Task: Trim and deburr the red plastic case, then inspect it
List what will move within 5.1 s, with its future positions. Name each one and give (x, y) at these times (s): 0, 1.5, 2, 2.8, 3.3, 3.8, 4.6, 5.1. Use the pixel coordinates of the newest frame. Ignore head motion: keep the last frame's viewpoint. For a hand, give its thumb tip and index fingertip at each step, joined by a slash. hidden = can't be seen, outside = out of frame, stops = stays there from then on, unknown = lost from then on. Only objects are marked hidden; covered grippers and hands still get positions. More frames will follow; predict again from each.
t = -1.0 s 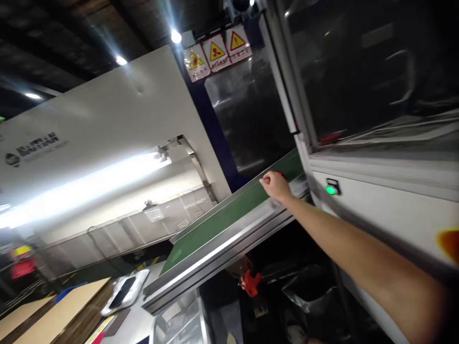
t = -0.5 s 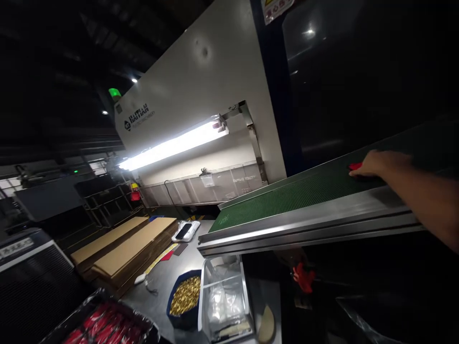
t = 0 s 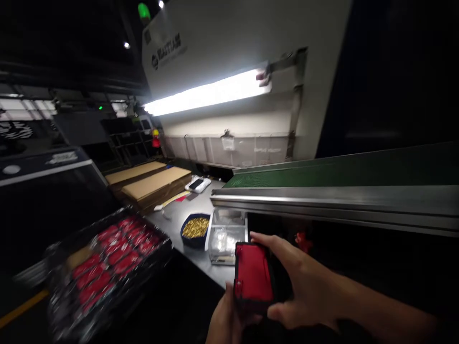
red and black plastic case: (254, 275) outside outside outside outside (225, 338) outside outside
half-round wooden scraper: hidden outside outside (272, 293) (262, 258) stops
left hand: (237, 286)/(254, 289) (211, 326)/(236, 334) (214, 328)/(230, 314) (205, 317)/(237, 311) (203, 332)/(229, 321) outside/(217, 305) outside/(221, 329) outside/(217, 322)
right hand: (275, 312)/(254, 234) outside outside (262, 289)/(269, 287) (257, 258)/(267, 250) (235, 333)/(230, 313) outside/(236, 331) (244, 284)/(248, 268)

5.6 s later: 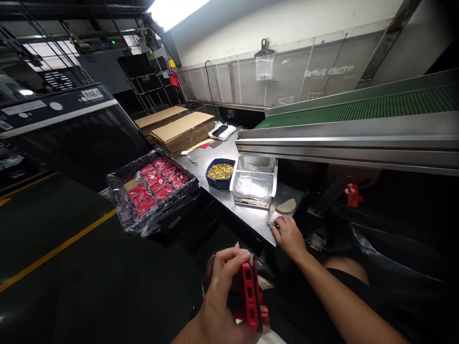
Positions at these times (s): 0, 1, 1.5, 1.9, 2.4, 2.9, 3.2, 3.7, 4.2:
red and black plastic case: (251, 295) (250, 303) (254, 306) (255, 310) (253, 305) stops
metal nail clippers: (274, 225) (259, 270) (259, 277) (272, 270) (253, 280) (251, 281) (255, 280) (253, 283) (261, 276)
left hand: (271, 326)/(247, 256) (244, 318)/(254, 262) (245, 318)/(259, 269) (245, 322)/(262, 269) (240, 318)/(260, 267) (242, 320)/(260, 266) (243, 328)/(259, 264) (243, 326)/(261, 266) (246, 330)/(262, 266)
right hand: (271, 224)/(273, 224) (279, 278)/(282, 255) (277, 288)/(280, 268) (290, 273)/(294, 263) (276, 295)/(277, 272) (274, 299)/(276, 275) (282, 287)/(284, 272) (277, 289)/(279, 270) (288, 275)/(288, 263)

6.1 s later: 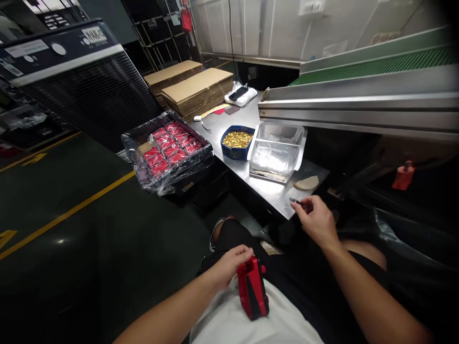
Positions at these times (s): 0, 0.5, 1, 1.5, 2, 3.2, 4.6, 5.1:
red and black plastic case: (252, 288) (249, 280) (251, 281) (252, 296) (270, 268) (268, 260) (264, 245) (262, 248)
metal nail clippers: (296, 202) (286, 211) (279, 232) (278, 268) (308, 258) (298, 247) (284, 195) (284, 195)
left hand: (254, 250)/(254, 259) (247, 246)/(257, 264) (254, 245)/(260, 262) (261, 245)/(274, 274) (261, 277)/(263, 255) (278, 279)/(260, 252) (278, 270)/(262, 242) (277, 266)/(261, 241)
right hand: (292, 205)/(301, 205) (282, 210)/(288, 212) (268, 233)/(270, 238) (263, 279)/(268, 282) (284, 252)/(288, 267) (280, 244)/(285, 262) (265, 239)/(267, 232) (263, 226)/(277, 245)

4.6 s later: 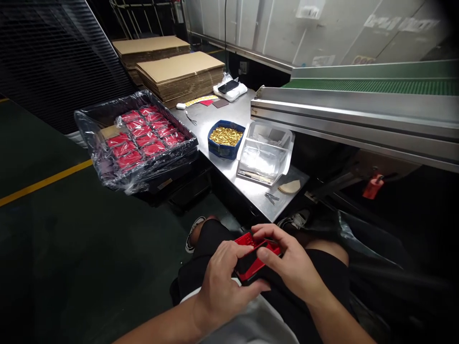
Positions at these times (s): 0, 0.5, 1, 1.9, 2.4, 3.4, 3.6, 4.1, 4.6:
red and black plastic case: (255, 256) (253, 258) (265, 265) (265, 276) (267, 275) (265, 275) (267, 274) (270, 271) (267, 269)
left hand: (271, 285)/(253, 253) (269, 279)/(251, 250) (253, 256)/(255, 259) (259, 249)/(253, 272) (255, 239)/(258, 265) (259, 252)/(256, 268) (262, 248)/(256, 265) (259, 249)/(264, 260) (266, 248)/(256, 263)
right hand: (257, 250)/(257, 240) (255, 235)/(267, 254) (292, 228)/(270, 255) (289, 242)/(276, 270) (294, 241)/(279, 269) (284, 245)/(279, 272) (287, 248)/(282, 274) (293, 241)/(284, 269) (283, 252)/(282, 276)

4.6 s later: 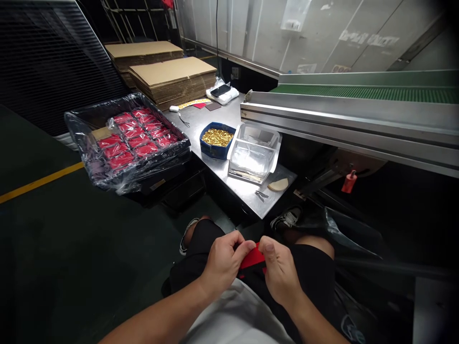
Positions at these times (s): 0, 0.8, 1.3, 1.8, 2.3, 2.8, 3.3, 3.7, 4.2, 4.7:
red and black plastic case: (253, 259) (264, 259) (261, 255) (265, 263) (273, 271) (254, 252) (251, 253) (258, 259) (260, 256) (261, 254)
left hand: (253, 240)/(244, 255) (253, 263)/(250, 246) (261, 277)/(240, 235) (264, 299)/(244, 249) (277, 316)/(254, 251) (253, 269)/(243, 222) (258, 281)/(234, 219) (242, 246)/(243, 229) (243, 255)/(241, 226) (256, 281)/(240, 222)
right hand: (267, 242)/(267, 265) (288, 235)/(280, 260) (288, 236)/(275, 252) (289, 237)/(270, 240) (305, 247)/(275, 243) (272, 236)/(255, 232) (254, 286)/(257, 233) (257, 281)/(264, 235) (259, 280)/(271, 231) (265, 283)/(296, 226)

